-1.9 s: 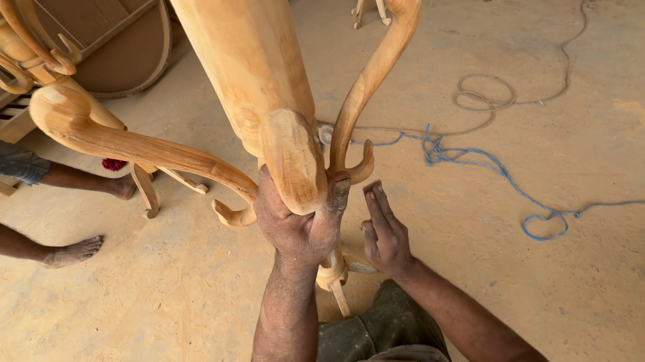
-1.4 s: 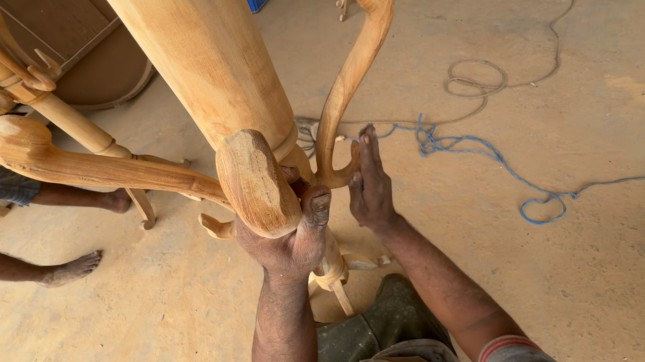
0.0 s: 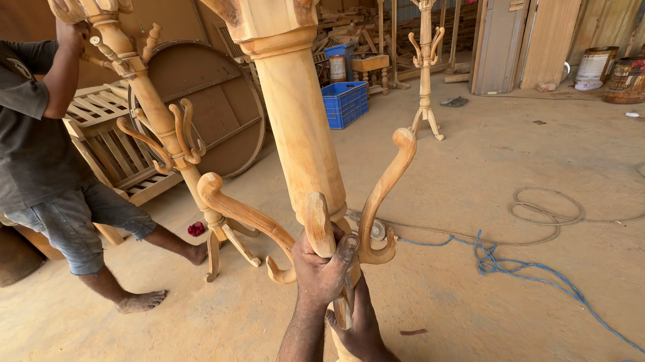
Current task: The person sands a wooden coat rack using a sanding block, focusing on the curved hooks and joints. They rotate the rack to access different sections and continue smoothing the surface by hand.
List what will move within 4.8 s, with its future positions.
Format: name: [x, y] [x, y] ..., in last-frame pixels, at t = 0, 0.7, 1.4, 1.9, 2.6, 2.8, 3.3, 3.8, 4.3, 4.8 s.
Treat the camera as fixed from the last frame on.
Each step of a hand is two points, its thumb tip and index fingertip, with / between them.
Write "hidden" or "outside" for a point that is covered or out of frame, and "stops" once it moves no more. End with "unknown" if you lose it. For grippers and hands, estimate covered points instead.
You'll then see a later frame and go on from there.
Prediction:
wooden coat rack: [310, 176] [314, 168] [318, 199] [299, 157] outside outside outside outside outside outside
folded reddish-brown sandpaper: hidden [431, 252] [336, 140] [325, 148] hidden hidden hidden hidden outside outside
left hand: [354, 237]/[344, 241] [361, 242]/[349, 242] [353, 319]/[342, 277] unknown
right hand: [328, 314]/[357, 275] [451, 262]/[434, 236] [329, 136]/[327, 129] [311, 142]/[325, 129] outside unknown

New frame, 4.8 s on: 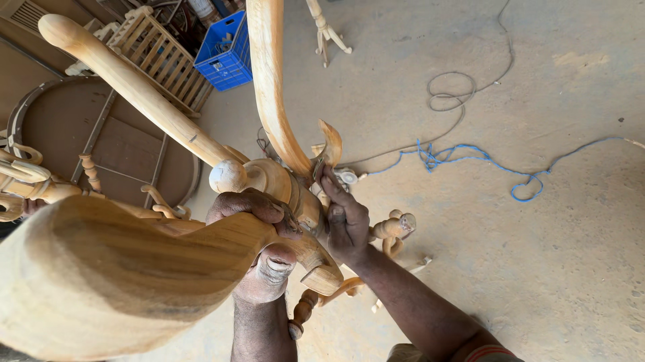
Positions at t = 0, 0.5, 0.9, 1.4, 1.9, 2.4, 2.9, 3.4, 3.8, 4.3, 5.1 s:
wooden coat rack: [312, 226] [312, 228] [314, 227] [311, 225] [314, 226] [311, 229] [314, 235] [324, 233] [315, 236] [326, 235] [317, 227]
folded reddish-brown sandpaper: [319, 171] [311, 163] [315, 191] [307, 154] [305, 152] [307, 159] [298, 148] [327, 207] [300, 174] [335, 195] [312, 188]
left hand: [283, 264]/[264, 217] [282, 267]/[265, 213] [279, 259]/[262, 217] [273, 272]/[257, 221] [280, 264]/[260, 215] [284, 258]/[266, 217] [283, 259]/[262, 217] [282, 255]/[263, 212] [282, 254]/[263, 211] [283, 256]/[262, 213] [284, 243]/[270, 203]
right hand: [326, 198]/[316, 172] [328, 196]/[317, 171] [336, 210]/[327, 186] [325, 185]/[314, 151] [319, 167]/[306, 140] [328, 183]/[317, 155] [318, 174]/[307, 145] [342, 211]/[327, 185] [313, 185]/[315, 159] [340, 210]/[341, 193] [321, 193]/[312, 175]

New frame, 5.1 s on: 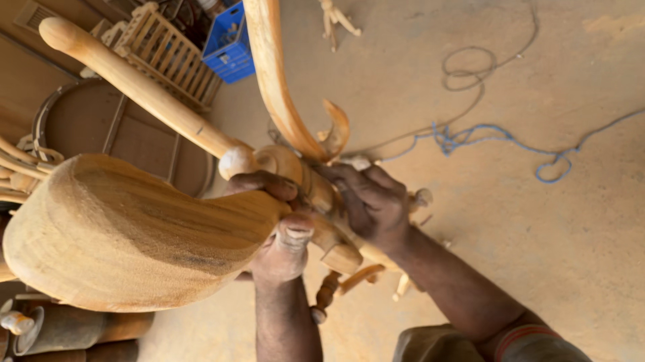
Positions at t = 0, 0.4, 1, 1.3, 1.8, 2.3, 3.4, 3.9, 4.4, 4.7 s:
wooden coat rack: [333, 213] [329, 219] [328, 218] [337, 218] [331, 221] [357, 244] [353, 237] stops
folded reddish-brown sandpaper: [324, 173] [308, 161] [315, 168] [352, 176] [341, 181] [295, 93] hidden hidden hidden hidden
left hand: [298, 231]/[281, 190] [299, 234]/[274, 191] [294, 236]/[276, 194] [294, 227]/[275, 190] [302, 219]/[284, 189] [299, 211]/[286, 178] [297, 208]/[278, 175] [294, 207]/[271, 173] stops
right hand: [335, 179]/[325, 159] [325, 170]/[326, 155] [335, 168]/[332, 158] [359, 179]/[352, 161] [347, 172]/[326, 164] [301, 126]/[303, 77] [236, 48]/outside [246, 82]/[254, 0] [238, 5]/outside [251, 56]/outside

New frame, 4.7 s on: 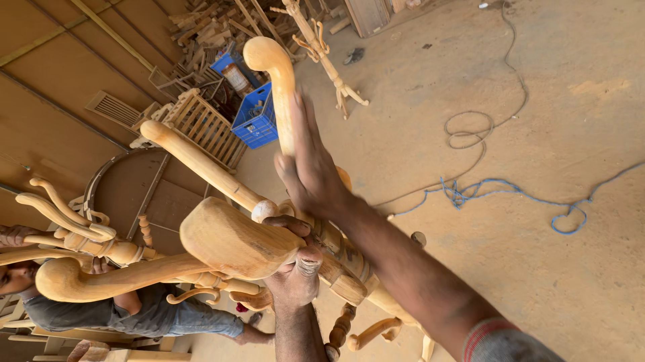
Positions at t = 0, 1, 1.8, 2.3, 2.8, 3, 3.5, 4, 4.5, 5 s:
wooden coat rack: [363, 280] [366, 283] [359, 278] [358, 280] [362, 296] [363, 297] [357, 299] [357, 301] [350, 248] [340, 248]
folded reddish-brown sandpaper: hidden hidden hidden hidden [278, 49] [274, 45] [261, 9] [294, 24] [300, 83] [336, 126]
left hand: [313, 253]/[293, 222] [309, 254]/[294, 223] [304, 262]/[294, 229] [306, 254]/[295, 228] [330, 231]/[321, 214] [333, 220]/[322, 202] [342, 214]/[331, 197] [361, 191]/[343, 171] [384, 168]/[364, 147] [380, 174]/[356, 150]
right hand: [284, 141]/[297, 89] [277, 103]/[272, 73] [260, 97]/[301, 34] [271, 143]/[298, 85] [303, 85]/[249, 67] [317, 77]/[269, 63] [317, 60]/[258, 9] [328, 66]/[290, 39] [313, 93]/[284, 68] [360, 69]/[316, 56]

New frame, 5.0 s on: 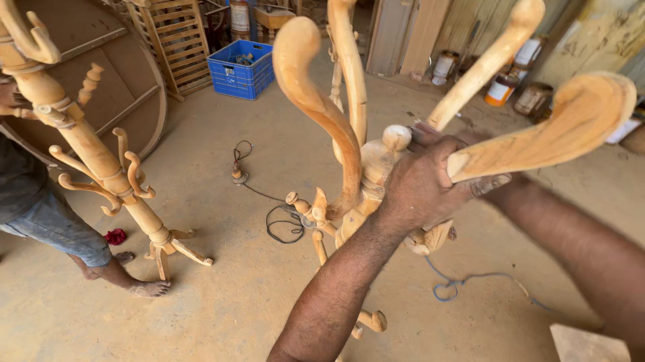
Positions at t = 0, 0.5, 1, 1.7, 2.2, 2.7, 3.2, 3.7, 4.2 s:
wooden coat rack: [355, 226] [379, 262] [383, 260] [363, 242] [351, 250] [344, 259] [337, 261] [326, 253] [326, 253]
folded reddish-brown sandpaper: [425, 131] [450, 175] [485, 238] [413, 318] [403, 338] [385, 321] outside outside [287, 350]
left hand: [493, 185]/[462, 159] [487, 190]/[458, 164] [493, 192]/[460, 164] [427, 239]/[423, 180] [353, 316]/[347, 293] [321, 322]/[315, 304] [318, 341]/[320, 319] [307, 343]/[323, 318] [187, 308]/[182, 310]
right hand: [477, 105]/[461, 73] [468, 114]/[461, 82] [459, 256]/[500, 231] [412, 333]/[415, 305] [401, 347]/[404, 322] [383, 327]/[383, 306] outside/[356, 358] outside [281, 348]/[290, 347]

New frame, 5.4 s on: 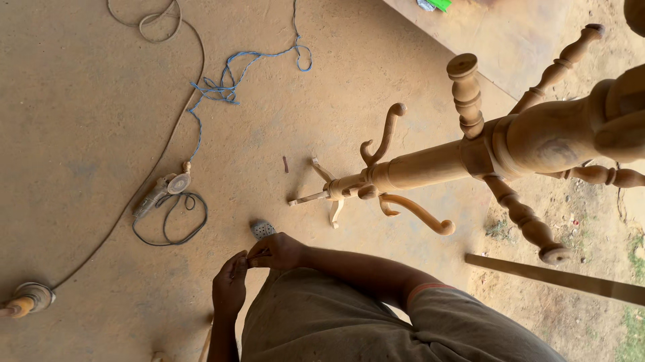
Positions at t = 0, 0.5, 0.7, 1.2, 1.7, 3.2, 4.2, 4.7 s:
wooden coat rack: [448, 161] [448, 161] [448, 161] [448, 161] [448, 161] [418, 173] [417, 172] [421, 176]
folded reddish-brown sandpaper: [247, 260] [206, 233] [197, 221] [211, 202] [220, 139] [597, 89] [638, 132] [464, 152]
left hand: [247, 257]/[244, 250] [196, 236]/[201, 239] [189, 225]/[194, 225] [207, 214]/[210, 205] [222, 153]/[222, 145] [558, 88]/[640, 83] [564, 93]/outside [455, 140]/[481, 148]
right hand: [251, 265]/[249, 258] [205, 218]/[215, 208] [198, 211]/[205, 203] [205, 205]/[215, 186] [222, 140]/[231, 127] [565, 217]/[545, 213] [553, 193]/[523, 187] [585, 214]/[536, 204]

